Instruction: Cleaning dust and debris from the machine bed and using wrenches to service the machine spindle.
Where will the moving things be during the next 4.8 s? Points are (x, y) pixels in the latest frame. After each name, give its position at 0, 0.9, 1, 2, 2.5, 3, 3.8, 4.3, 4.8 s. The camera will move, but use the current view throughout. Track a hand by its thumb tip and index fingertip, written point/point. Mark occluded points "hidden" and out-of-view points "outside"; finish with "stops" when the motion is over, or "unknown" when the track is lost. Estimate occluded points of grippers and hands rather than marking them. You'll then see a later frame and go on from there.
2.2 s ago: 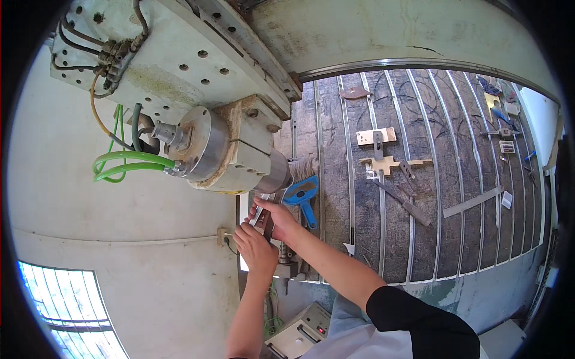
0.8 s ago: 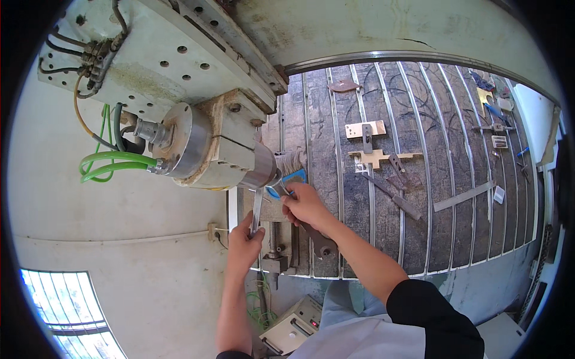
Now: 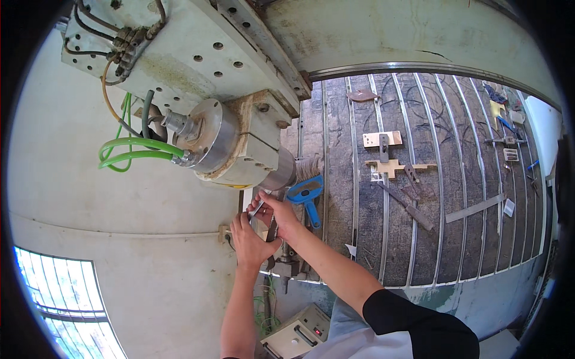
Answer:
silver open-end wrench: (256, 211) (260, 215) (259, 215) (271, 214) (264, 206) (263, 214) (269, 209) (271, 216) (273, 215)
large rusty wrench: (272, 229) (265, 222) (264, 223) (317, 236) (291, 225) (275, 228) (271, 219) (305, 242) (316, 235)
left hand: (274, 238)/(245, 212) (260, 228)/(254, 226) (260, 228)/(254, 226) (273, 230)/(267, 226) (301, 245)/(248, 217) (281, 238)/(260, 224) (266, 228)/(261, 224) (278, 234)/(275, 232) (279, 234)/(278, 216)
right hand: (262, 194)/(258, 198) (257, 197)/(260, 201) (257, 197)/(260, 201) (302, 200)/(300, 203) (278, 194)/(265, 198) (266, 191)/(266, 201) (264, 195)/(265, 200) (297, 212)/(292, 222) (296, 201)/(297, 206)

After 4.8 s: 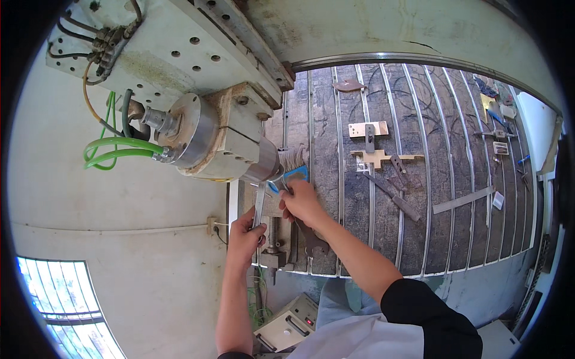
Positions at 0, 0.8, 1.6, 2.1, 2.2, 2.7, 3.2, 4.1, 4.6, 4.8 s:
silver open-end wrench: (259, 206) (245, 215) (257, 209) (260, 204) (263, 201) (259, 195) (258, 202) (310, 166) (345, 170) (357, 190)
large rusty wrench: (302, 226) (254, 217) (288, 229) (308, 221) (309, 221) (296, 207) (286, 210) (246, 190) (259, 227) (356, 252)
left hand: (265, 226)/(263, 208) (252, 220)/(241, 215) (262, 218)/(258, 220) (264, 209)/(263, 213) (268, 207)/(267, 214) (259, 200)/(259, 216) (267, 205)/(268, 218) (313, 161)/(322, 166) (355, 180)/(359, 188) (354, 205)/(356, 211)
right hand: (281, 192)/(282, 197) (245, 181)/(247, 192) (284, 198)/(276, 213) (285, 186)/(284, 189) (285, 187)/(284, 189) (293, 218)/(300, 234) (284, 224)/(286, 241) (226, 195)/(221, 202) (270, 250)/(277, 247) (353, 263)/(363, 262)

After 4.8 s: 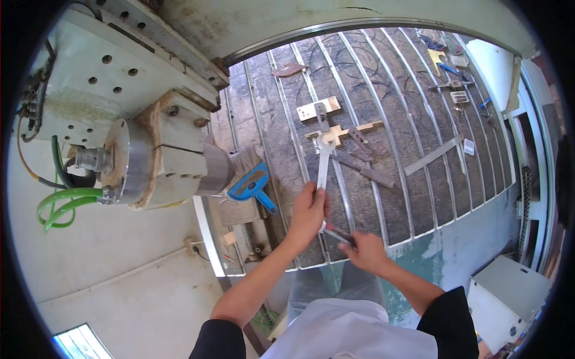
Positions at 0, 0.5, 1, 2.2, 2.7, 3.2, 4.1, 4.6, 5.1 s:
silver open-end wrench: (323, 175) (338, 195) (335, 207) stops
large rusty wrench: (340, 236) (352, 199) (355, 208) stops
dark collet nut: hidden hidden (241, 172) (239, 172) (240, 170) (271, 171) (356, 207) (348, 218) (348, 218)
wooden-handled chisel: (366, 171) (366, 171) (366, 171) (366, 171) (366, 171) (366, 171) (366, 171) (361, 171) (316, 175)
left hand: (324, 190)/(327, 195) (281, 202)/(272, 199) (231, 175)/(219, 168) (233, 175)/(219, 168) (236, 173)/(224, 167) (237, 173)/(222, 168) (235, 172)/(226, 166) (235, 177)/(226, 172) (247, 187)/(237, 183)
right hand: (340, 246)/(350, 242) (344, 209)/(347, 196) (237, 177)/(233, 165) (236, 173)/(236, 165) (238, 175)/(240, 167) (265, 182)/(266, 164) (361, 211)/(360, 198) (372, 183)/(374, 170) (342, 181)/(338, 168)

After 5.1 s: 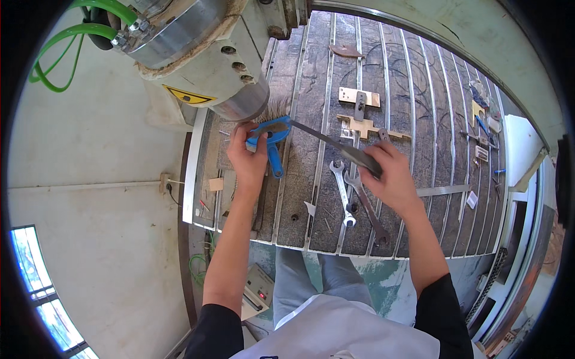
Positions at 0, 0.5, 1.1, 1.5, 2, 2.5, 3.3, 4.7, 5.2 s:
silver open-end wrench: (342, 192) (342, 192) (342, 192) (342, 192) (343, 192) (362, 162) (386, 131) (425, 175) (410, 193)
wooden-handled chisel: (346, 151) (312, 120) (306, 118) (303, 114) (306, 109) (307, 108) (307, 106) (376, 191) (376, 191)
left hand: (263, 134)/(256, 125) (267, 128)/(259, 122) (270, 124)/(262, 117) (270, 115)/(266, 108) (268, 116)/(260, 111) (273, 116)/(266, 108) (272, 114)/(264, 108) (267, 162)/(264, 150) (281, 200)/(279, 192)
right hand: (367, 168)/(369, 154) (338, 138)/(345, 127) (330, 137)/(338, 124) (322, 123)/(334, 106) (343, 203)/(352, 201) (363, 181)/(365, 181) (397, 153)/(401, 150) (409, 182)/(406, 181) (398, 202)/(403, 200)

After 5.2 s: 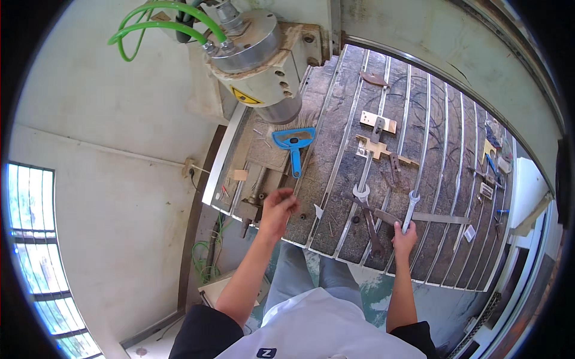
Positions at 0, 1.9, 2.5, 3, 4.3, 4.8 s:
left hand: (293, 197)/(292, 190) outside outside outside outside outside
right hand: (397, 223)/(403, 222) outside outside unknown

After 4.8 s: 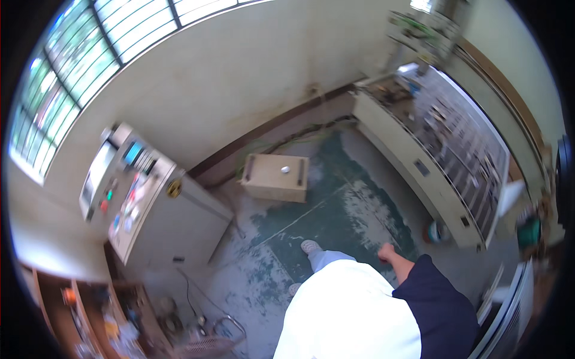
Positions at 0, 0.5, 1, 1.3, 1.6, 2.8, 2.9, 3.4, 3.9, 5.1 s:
small metal collet: hidden hidden hidden (324, 154) (334, 130) (410, 84) (421, 84) (468, 113) (492, 158) (422, 139)
thin router bit: hidden hidden hidden hidden hidden (415, 80) (425, 80) (471, 114) (497, 158) (439, 166)
left hand: (271, 335)/(270, 333) (270, 255)/(267, 252) (320, 199)/(319, 197) (330, 160)/(329, 160) (337, 132)/(337, 132) (410, 82)/(408, 85) (421, 84)/(419, 86) (468, 110)/(464, 113) (493, 155)/(486, 158) (421, 141)/(424, 140)
right hand: (381, 256)/(382, 255) (408, 239)/(407, 239) (415, 183)/(414, 183) (414, 145)/(415, 145) (414, 135)/(416, 135) (417, 82)/(418, 79) (426, 83)/(428, 80) (471, 116)/(473, 117) (494, 157)/(495, 158) (437, 165)/(438, 166)

